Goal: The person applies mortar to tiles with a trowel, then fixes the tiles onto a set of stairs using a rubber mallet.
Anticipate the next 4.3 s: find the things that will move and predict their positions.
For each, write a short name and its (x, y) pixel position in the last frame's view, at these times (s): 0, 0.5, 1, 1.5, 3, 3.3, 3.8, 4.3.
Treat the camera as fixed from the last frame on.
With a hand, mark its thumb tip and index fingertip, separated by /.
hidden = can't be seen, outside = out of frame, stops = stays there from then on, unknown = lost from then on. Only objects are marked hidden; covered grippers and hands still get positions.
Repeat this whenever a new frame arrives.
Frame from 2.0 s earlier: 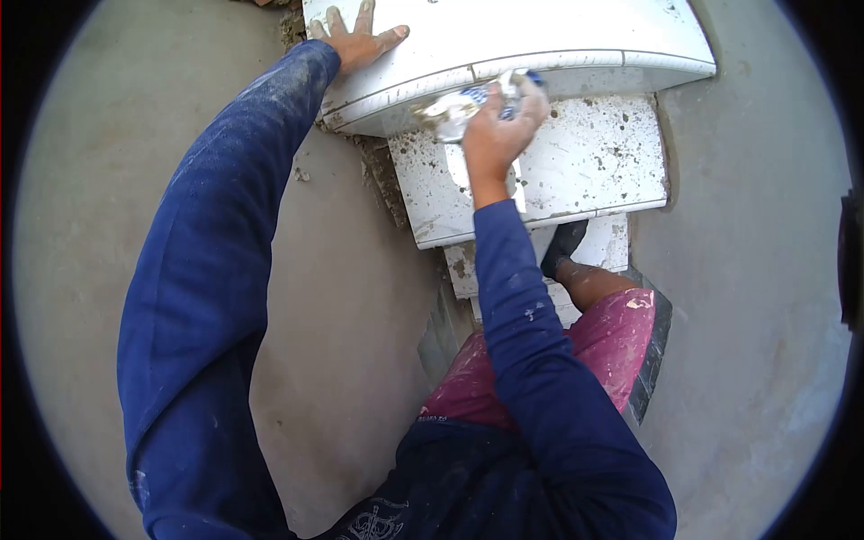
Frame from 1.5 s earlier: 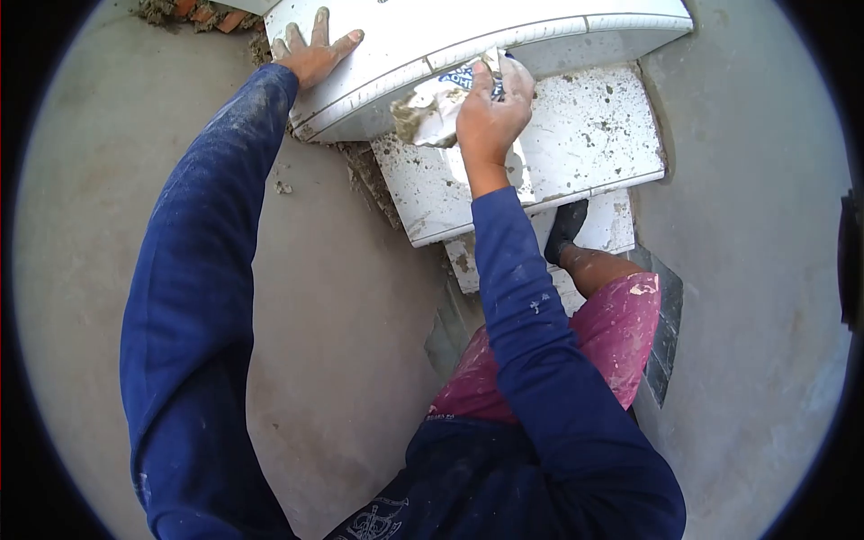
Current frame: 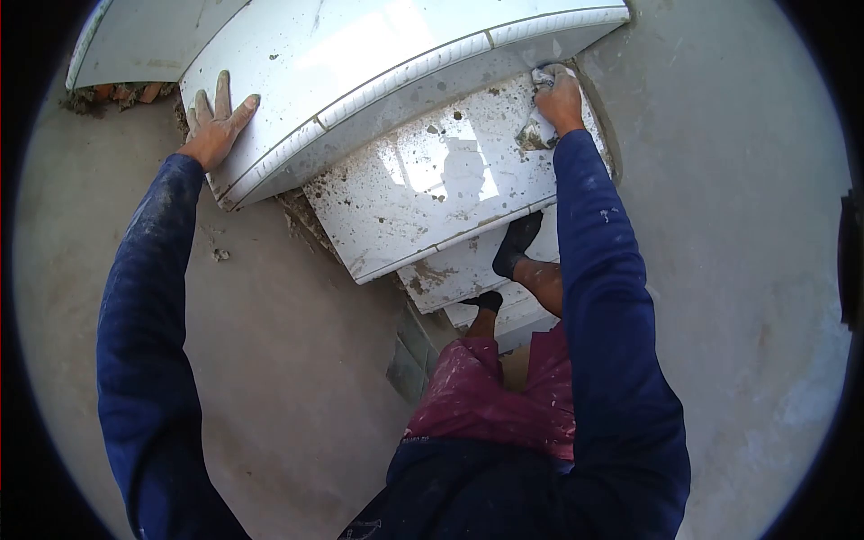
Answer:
dirty white and blue rag: (539, 112) (552, 109) (544, 109) (544, 111) (542, 112) (546, 102) (503, 130) (484, 129)
right hand: (550, 88)/(556, 71) (557, 93)/(563, 79) (549, 88)/(556, 73) (550, 87)/(560, 71) (553, 91)/(555, 73) (561, 83)/(565, 68) (519, 103)/(512, 85) (488, 111)/(490, 91)

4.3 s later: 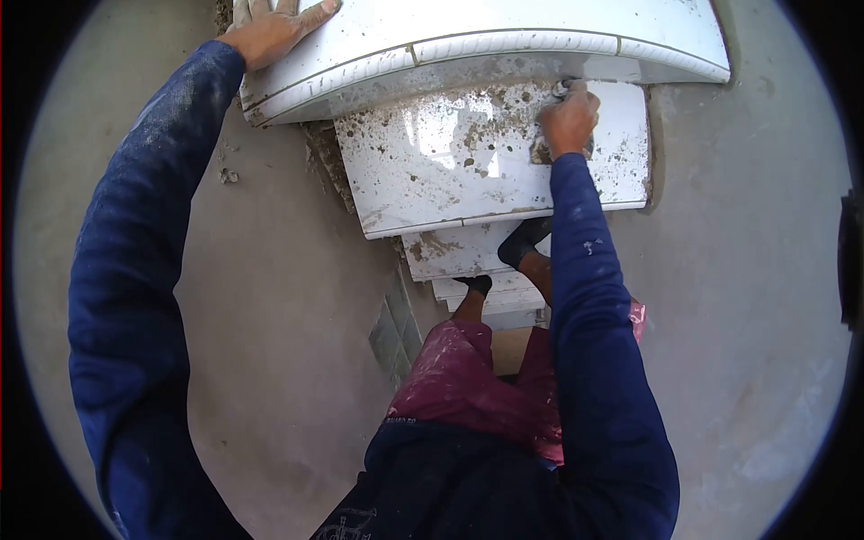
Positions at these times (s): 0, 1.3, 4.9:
dirty white and blue rag: (549, 120) (571, 117) (348, 187)
right hand: (560, 104)/(567, 85) (558, 115)/(560, 97) (346, 169)/(344, 151)

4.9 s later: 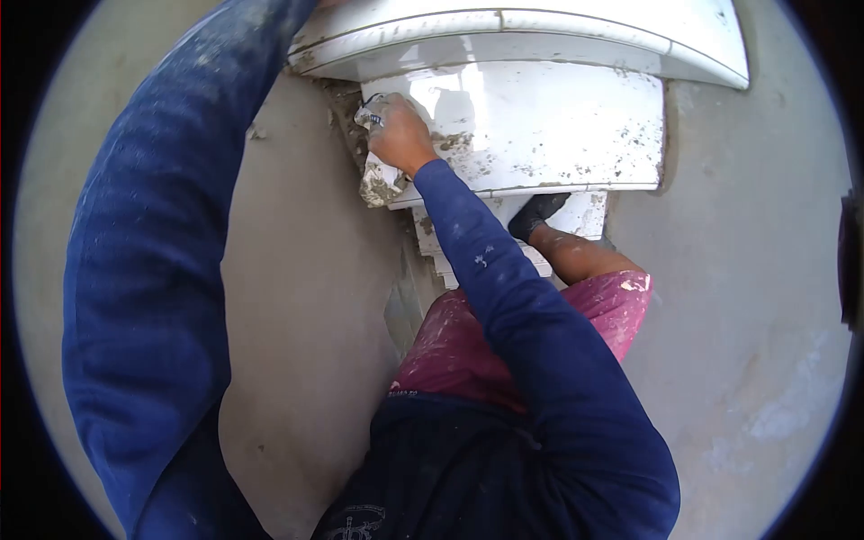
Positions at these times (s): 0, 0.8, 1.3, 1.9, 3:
dirty white and blue rag: (377, 153) (521, 149) (568, 134) stops
left hand: outside outside outside (411, 312)/(411, 318) (400, 275)/(402, 287)
right hand: (378, 133)/(376, 114) (527, 151)/(532, 128) (632, 242)/(637, 243) (627, 336)/(631, 328) (615, 318)/(617, 309)

